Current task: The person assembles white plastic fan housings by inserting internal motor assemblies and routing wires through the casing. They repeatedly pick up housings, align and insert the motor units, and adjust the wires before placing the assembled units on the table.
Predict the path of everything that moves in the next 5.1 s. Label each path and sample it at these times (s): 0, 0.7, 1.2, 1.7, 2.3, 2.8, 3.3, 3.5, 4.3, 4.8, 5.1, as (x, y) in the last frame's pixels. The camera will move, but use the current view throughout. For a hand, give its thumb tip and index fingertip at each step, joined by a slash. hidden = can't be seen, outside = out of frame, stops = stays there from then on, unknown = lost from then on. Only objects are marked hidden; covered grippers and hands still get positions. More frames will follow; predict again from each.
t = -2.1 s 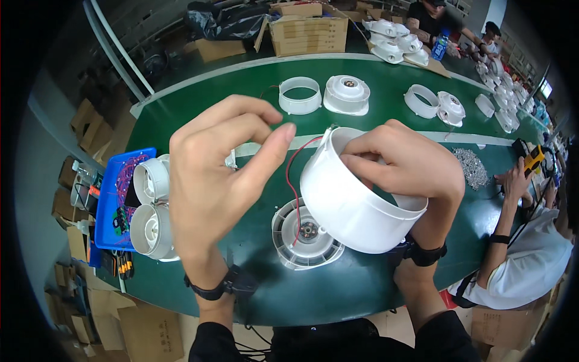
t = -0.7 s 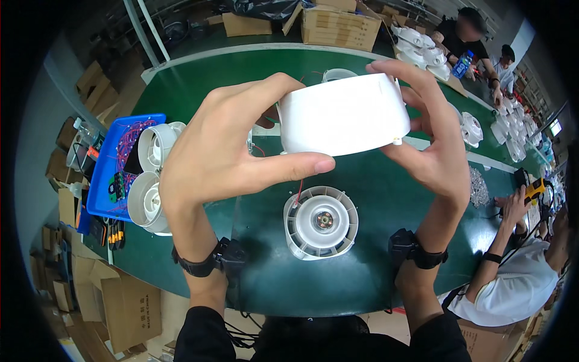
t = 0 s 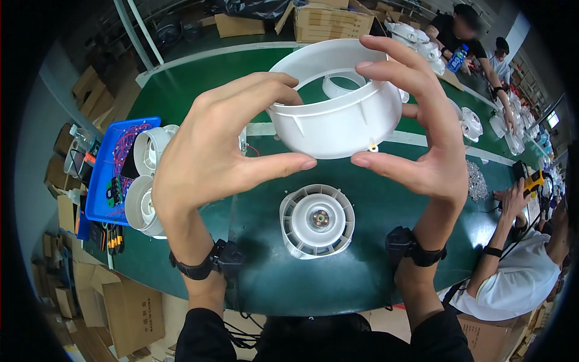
white plastic ring housing with red wire: (335, 100) (324, 124) (314, 139) (306, 97) (237, 84) stops
white fan motor base: (317, 221) (317, 221) (317, 221) (317, 221) (317, 221) (326, 218) (319, 98) (286, 85) (277, 81) stops
white plastic ring housing with red wire: hidden (224, 144) (224, 144) (224, 144) (224, 144) (224, 144) (224, 144) (224, 144) (224, 142) (293, 183) (309, 138)
white fan motor base: hidden (223, 135) (223, 135) (223, 135) (223, 135) (223, 135) (223, 135) (223, 135) (223, 140) (285, 196) (313, 211)
left hand: (296, 166)/(293, 101) (289, 192)/(265, 122) (315, 141)/(295, 95) (277, 131)/(268, 93) (204, 116)/(215, 56) (147, 107)/(156, 67) (102, 87)/(118, 67) (94, 95)/(111, 73) (101, 84)/(122, 62) (124, 76)/(138, 57) (221, 86)/(225, 70)
right hand: (359, 157)/(364, 66) (357, 180)/(361, 77) (330, 183)/(342, 116) (336, 133)/(340, 114) (272, 107)/(265, 94) (320, 193)/(315, 187) (340, 85)/(337, 86) (303, 80)/(308, 76) (212, 114)/(208, 107) (278, 157)/(264, 159) (338, 109)/(304, 75)

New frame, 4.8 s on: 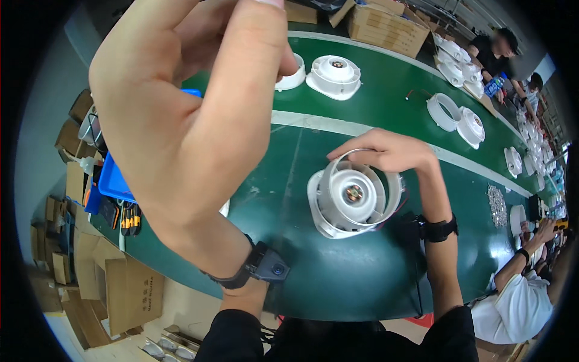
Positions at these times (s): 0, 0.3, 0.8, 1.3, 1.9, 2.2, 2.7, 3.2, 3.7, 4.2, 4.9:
white plastic ring housing with red wire: (364, 188) (421, 156) (508, 151) (484, 112) (473, 100) (466, 85) (483, 80) (499, 74) (442, 82) (455, 91) (448, 93)
white fan motor base: (347, 199) (374, 218) stops
left hand: (269, 6)/outside (389, 84)/(375, 63) (474, 214)/(483, 87) (473, 181)/(440, 20) (440, 120)/(433, 12) (384, 92)/(371, 94) (460, 57)/(402, 3) (435, 31)/(413, 7) (423, 50)/outside (489, 123)/(446, 13) (376, 20)/(364, 37)
right hand: (352, 158)/(333, 157) (448, 136)/(422, 92) (521, 156)/(537, 127) (460, 134)/(504, 121) (456, 128)/(495, 108) (465, 114)/(495, 96) (457, 110)/(498, 99) (493, 104)/(506, 96) (491, 83)/(446, 65) (482, 84)/(424, 76) (437, 116)/(456, 72)

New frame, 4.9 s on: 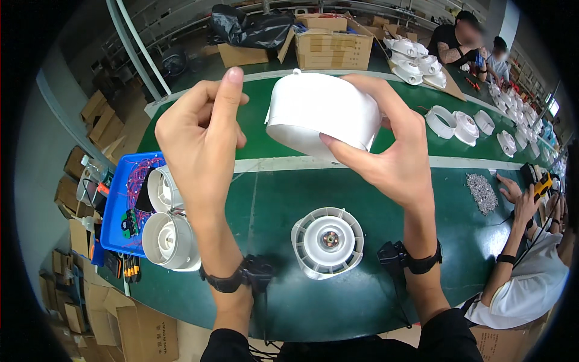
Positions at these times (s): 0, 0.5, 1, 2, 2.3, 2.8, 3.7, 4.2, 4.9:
white plastic ring housing with red wire: (323, 116) (324, 116) (311, 91) (260, 69) (289, 101) (327, 92) (316, 98) (304, 141) (222, 109)
left hand: (238, 80)/(240, 97) (277, 122)/(256, 68) (285, 122)/(268, 87) (242, 94)/(223, 77) (262, 110)/(262, 91) (251, 110)/(250, 122) (252, 79)/(250, 68) (283, 131)/(280, 98) (234, 139)/(232, 137)
right hand: (328, 140)/(338, 87) (334, 142)/(333, 89) (319, 133)/(362, 46) (350, 105)/(353, 78) (312, 153)/(332, 67) (328, 128)/(344, 71) (319, 138)/(334, 74) (336, 118)/(325, 101) (323, 197)/(317, 180)

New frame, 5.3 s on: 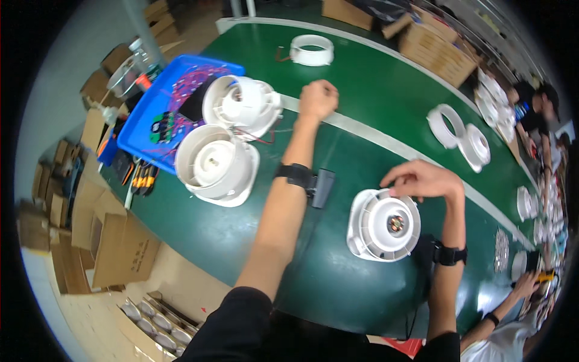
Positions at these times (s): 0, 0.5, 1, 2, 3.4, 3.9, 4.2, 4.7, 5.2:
white fan motor base: (385, 225) (407, 108) (373, 74) stops
white plastic ring housing with red wire: (211, 162) (211, 162) (211, 162) (297, 153) (538, 192) (510, 174) (472, 160) (478, 160) (467, 164)
white fan motor base: (221, 170) (221, 170) (221, 170) (284, 180) (393, 211) (351, 184) (388, 200) stops
left hand: (331, 91)/(332, 90) (335, 89)/(335, 86) (358, 116)/(358, 113) (387, 284)/(390, 277) (405, 224)/(417, 171) (380, 167)/(386, 142) (437, 99)/(440, 80) (488, 149)/(482, 86) (490, 137)/(491, 109)
right hand: (392, 195)/(387, 187) (425, 111)/(422, 114) (336, 47)/(334, 35) (318, 188)/(328, 173) unknown

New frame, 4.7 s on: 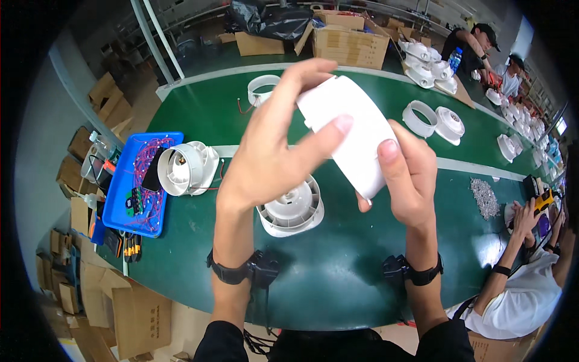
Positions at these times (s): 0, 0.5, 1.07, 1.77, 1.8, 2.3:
white plastic ring housing with red wire: (350, 136) (340, 146) (353, 143) (347, 144) (347, 144) (347, 155)
left hand: (347, 121)/(331, 68) (344, 109)/(350, 82) (347, 184)/(354, 77) (362, 183)/(346, 69) (360, 188)/(347, 69) (350, 204)/(351, 77)
right hand: (379, 136)/(357, 156) (365, 163)/(371, 183) (396, 147)/(385, 175) (382, 149)/(377, 175) (381, 149)/(377, 175) (378, 157)/(374, 178)

